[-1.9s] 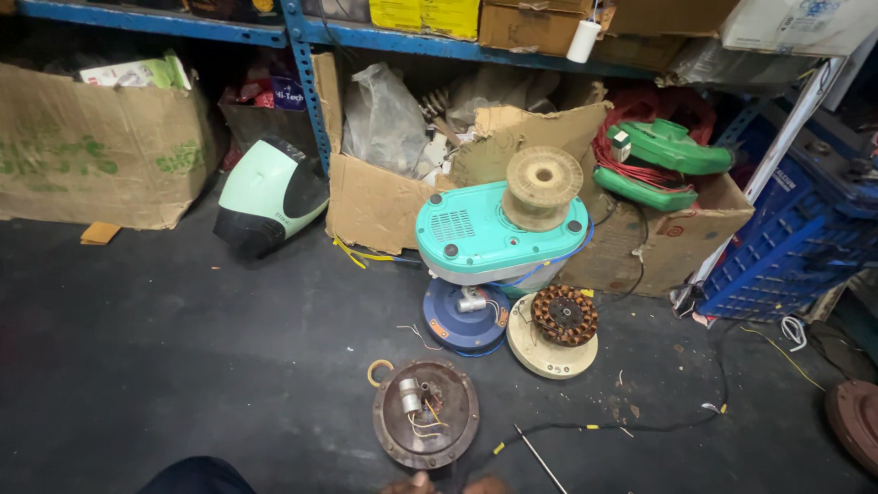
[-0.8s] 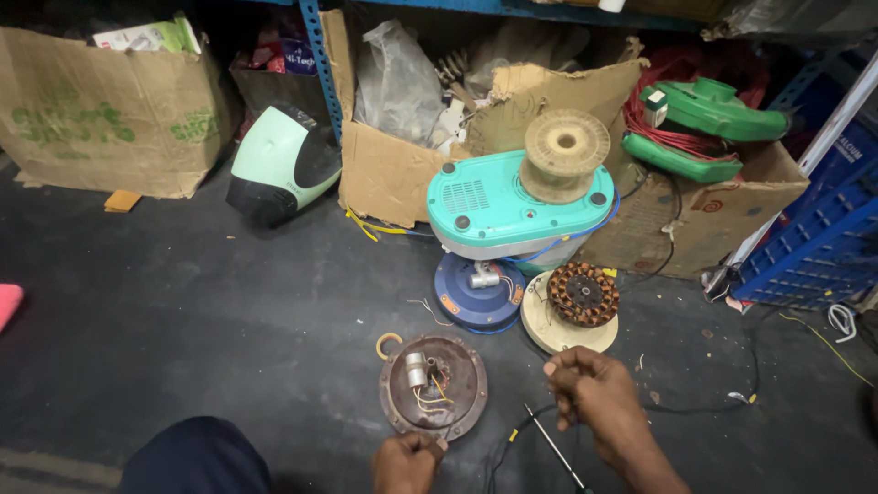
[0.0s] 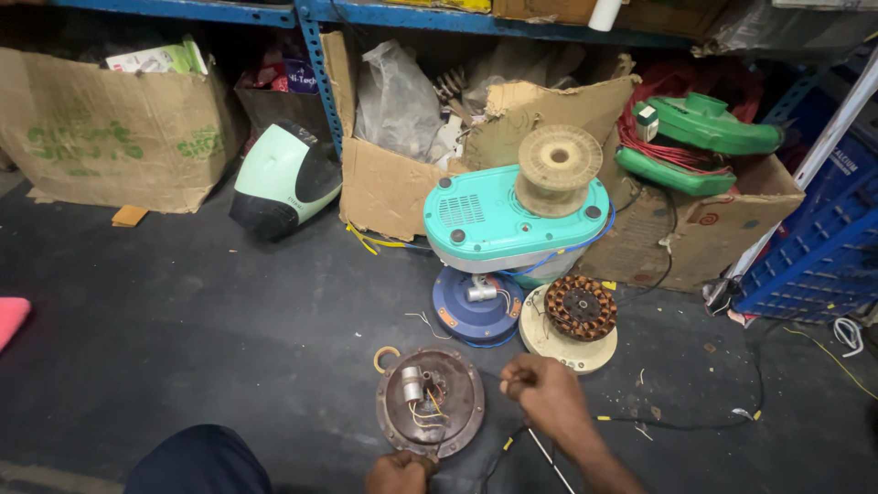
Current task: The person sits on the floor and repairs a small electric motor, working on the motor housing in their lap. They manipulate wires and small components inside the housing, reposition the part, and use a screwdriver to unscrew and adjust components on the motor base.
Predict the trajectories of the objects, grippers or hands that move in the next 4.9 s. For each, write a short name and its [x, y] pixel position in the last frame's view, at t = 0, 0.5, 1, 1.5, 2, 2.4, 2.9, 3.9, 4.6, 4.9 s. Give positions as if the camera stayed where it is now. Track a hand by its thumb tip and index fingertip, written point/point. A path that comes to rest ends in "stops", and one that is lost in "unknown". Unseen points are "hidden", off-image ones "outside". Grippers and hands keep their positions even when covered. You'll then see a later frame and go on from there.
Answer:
black test cable with yellow tape: [520, 431] [513, 438] [512, 437] [512, 437] [510, 438] [525, 423] [523, 425] [484, 420] [465, 440] [425, 471]
left hand: [429, 464]/[426, 457] [424, 461]/[422, 460] [427, 462]/[423, 463] [424, 462]/[422, 461] [425, 463]/[424, 463] [439, 480]/[446, 486] [439, 465]/[435, 467] [376, 408]/[381, 408] [342, 387]/[346, 388] [336, 391]/[340, 392]
right hand: [507, 389]/[508, 385] [499, 386]/[491, 381] [490, 384]/[488, 382] [489, 383]/[486, 386] [488, 389]/[486, 392] [549, 341]/[550, 337] [517, 360]/[515, 359] [460, 382]/[455, 364] [433, 382]/[434, 375] [423, 390]/[433, 374]

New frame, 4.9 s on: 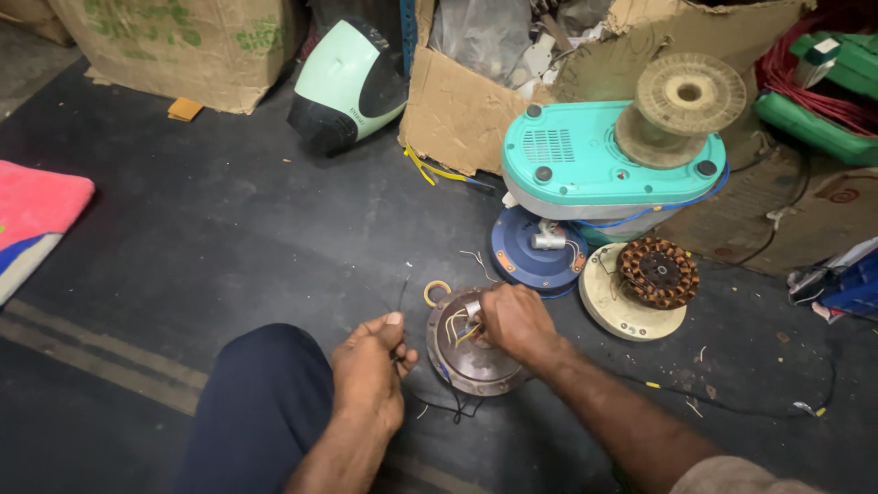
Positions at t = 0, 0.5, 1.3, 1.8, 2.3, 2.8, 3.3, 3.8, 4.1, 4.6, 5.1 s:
black test cable with yellow tape: [476, 408] [527, 383] [557, 372] [526, 389] [516, 397] [506, 403] [503, 407] [502, 408] [502, 408] [532, 388] [590, 370]
left hand: [397, 317]/[399, 318] [416, 357]/[416, 357] [464, 393]/[461, 395] [426, 384]/[425, 384] [426, 378]/[419, 377] [427, 376]/[422, 378] [428, 377]/[422, 377] [427, 376]/[421, 378] [425, 378]/[421, 380] [419, 387]/[413, 385] [434, 375]/[430, 381]
right hand: [479, 330]/[490, 316] [495, 312]/[502, 314] [487, 417]/[492, 419] [540, 369]/[540, 366] [531, 381]/[531, 382] [521, 386]/[519, 387] [515, 385]/[513, 386] [512, 385]/[512, 386] [513, 386]/[513, 385] [561, 363]/[553, 361] [509, 381]/[514, 380]

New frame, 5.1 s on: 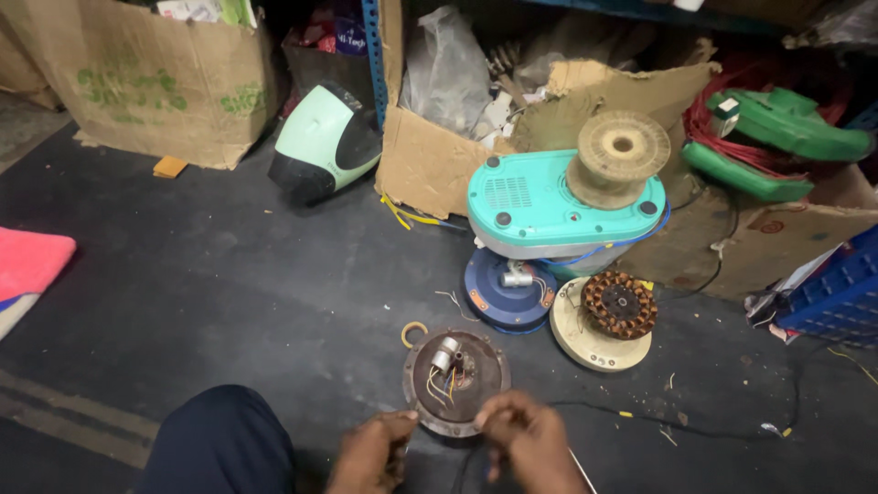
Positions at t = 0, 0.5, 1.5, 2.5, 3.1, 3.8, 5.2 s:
black test cable with yellow tape: [565, 403] [577, 404] [682, 385] [675, 255] [655, 256] [585, 335] [585, 335]
left hand: [410, 418]/[407, 424] [458, 397]/[460, 400] [464, 327]/[471, 332] [356, 293]/[364, 294] [354, 291]/[366, 291] [387, 321]/[391, 325] [420, 405]/[443, 382]
right hand: [481, 419]/[486, 418] [469, 415]/[471, 410] [680, 270]/[677, 269] [716, 117]/[738, 111] [687, 120]/[700, 111] [656, 150]/[674, 134] [605, 438]/[608, 448]

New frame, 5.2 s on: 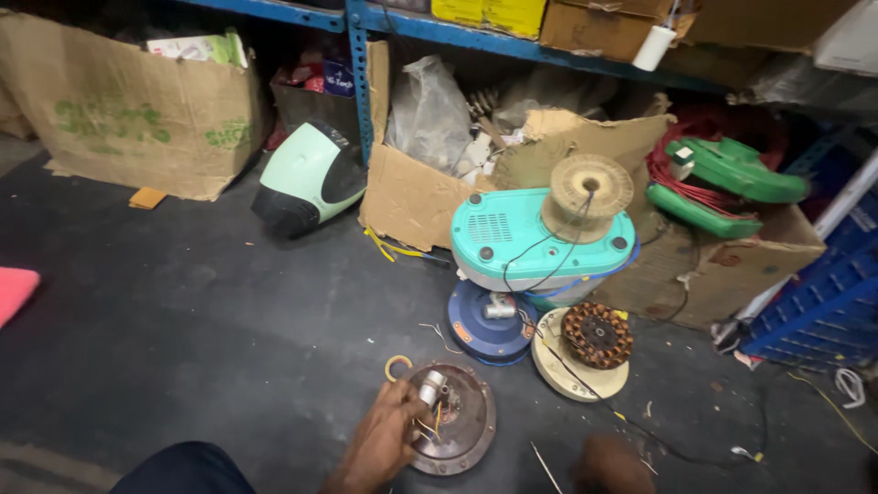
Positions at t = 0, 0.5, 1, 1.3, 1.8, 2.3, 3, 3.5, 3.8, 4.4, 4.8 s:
long green-handled screwdriver: [551, 476] [507, 490] outside [471, 489] outside hidden hidden hidden hidden hidden hidden
left hand: [405, 446]/[429, 420] [432, 424]/[416, 396] [424, 424]/[426, 421] [416, 423]/[416, 421] [420, 436]/[423, 421] [428, 424]/[433, 414] [431, 421]/[438, 415] [443, 433]/[446, 420] [426, 430]/[433, 416] [422, 416]/[420, 403] [427, 421]/[426, 414]

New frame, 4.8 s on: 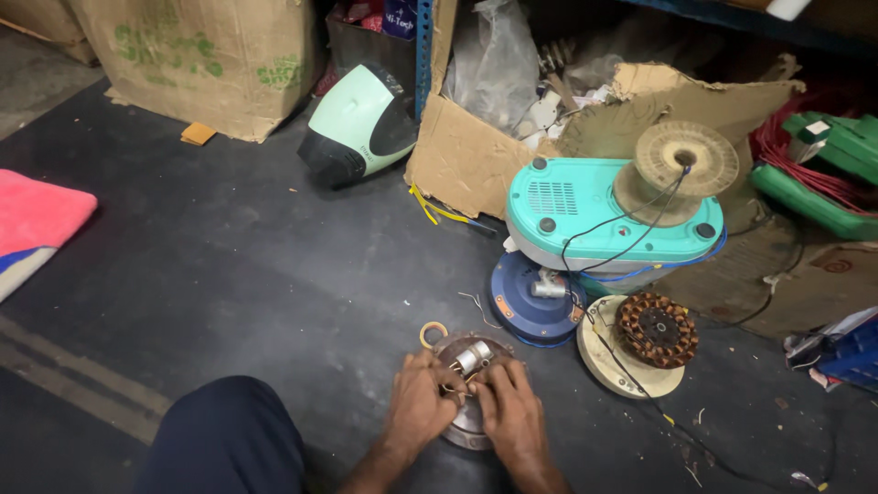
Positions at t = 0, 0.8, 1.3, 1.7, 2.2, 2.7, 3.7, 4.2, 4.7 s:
brown round fan motor with capacitor: [471, 390] [474, 393] [474, 393] [480, 393] [489, 444] [491, 461] [495, 470] [494, 466] [494, 461]
left hand: [460, 394]/[459, 386] [460, 388]/[468, 379] [458, 384]/[464, 376] [459, 383]/[457, 374] [462, 417]/[467, 415] [469, 414]/[468, 417] [465, 418]/[471, 412] [466, 407]/[468, 401] [442, 409]/[436, 400]
right hand: [477, 383]/[486, 378] [495, 381]/[494, 370] [509, 380]/[507, 373] [526, 388]/[528, 386] [536, 427]/[526, 435] [545, 453]/[537, 485] [545, 447]/[542, 472] [546, 439]/[545, 462] [548, 433]/[546, 454]

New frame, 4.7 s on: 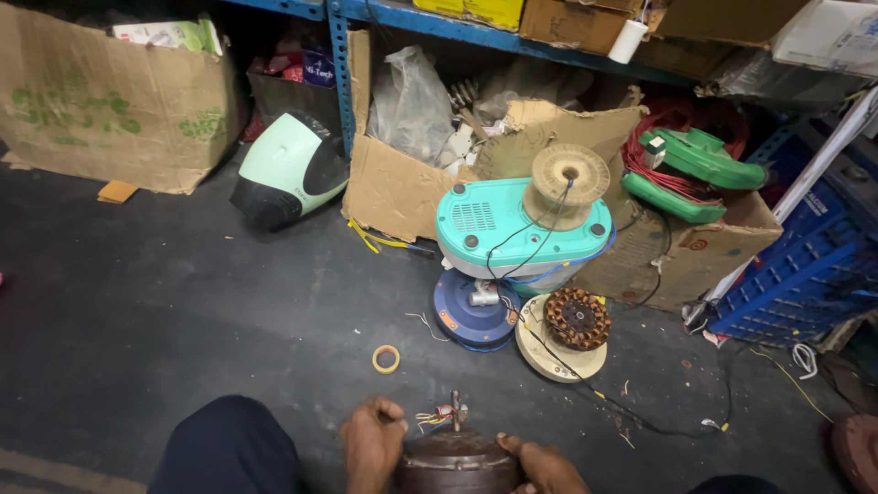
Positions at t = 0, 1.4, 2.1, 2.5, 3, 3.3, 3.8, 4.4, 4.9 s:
brown round fan motor with capacitor: [457, 465] [464, 465] [464, 465] [478, 462] [479, 445] [462, 444] [460, 443] [467, 414] [467, 416]
left hand: [402, 426]/[396, 418] [450, 424]/[452, 417] [446, 423]/[447, 417] [445, 407]/[450, 400] [443, 394]/[450, 387] [443, 396]/[442, 391] [449, 392]/[449, 387] [456, 389]/[450, 382] [485, 382]/[483, 379]
right hand: [501, 428]/[503, 448] [502, 423]/[505, 438] [508, 422]/[511, 435] [517, 428]/[523, 438] [497, 449]/[512, 422] [488, 445]/[492, 411] [485, 449]/[491, 437] [444, 424]/[449, 427] [424, 395]/[428, 396]

